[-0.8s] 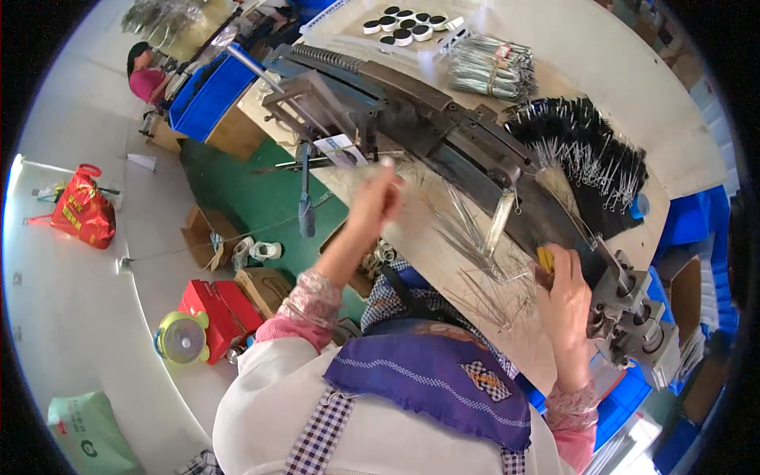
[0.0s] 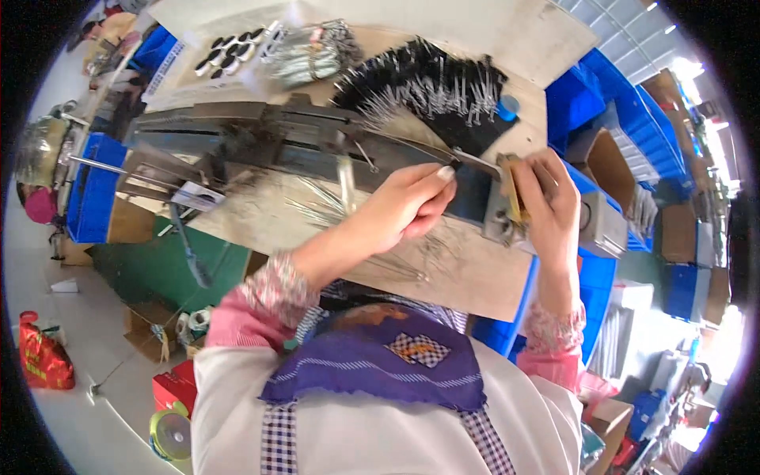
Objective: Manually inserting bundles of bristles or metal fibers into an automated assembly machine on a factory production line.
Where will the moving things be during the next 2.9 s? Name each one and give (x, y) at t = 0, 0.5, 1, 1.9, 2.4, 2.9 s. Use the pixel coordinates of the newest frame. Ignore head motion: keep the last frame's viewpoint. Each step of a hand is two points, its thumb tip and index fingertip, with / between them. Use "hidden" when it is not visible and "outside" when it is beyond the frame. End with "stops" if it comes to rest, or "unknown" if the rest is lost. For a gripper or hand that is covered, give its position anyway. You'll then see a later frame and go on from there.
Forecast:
small bundle of black bristles: (454, 167) (399, 142) (408, 144) (396, 143) (395, 139) (386, 140)
yellow-brown comb tool: (513, 196) (402, 135) (409, 136) (398, 133) (398, 130) (387, 130)
left hand: (437, 172)/(434, 198) (400, 147)/(409, 161) (380, 130)/(433, 141) (347, 129)/(408, 132) (337, 128)/(400, 132) (342, 129)/(397, 132)
right hand: (514, 171)/(519, 180) (419, 129)/(408, 117) (418, 125)/(409, 120) (430, 139)/(422, 130) (429, 116)/(427, 99) (423, 158)/(412, 127)

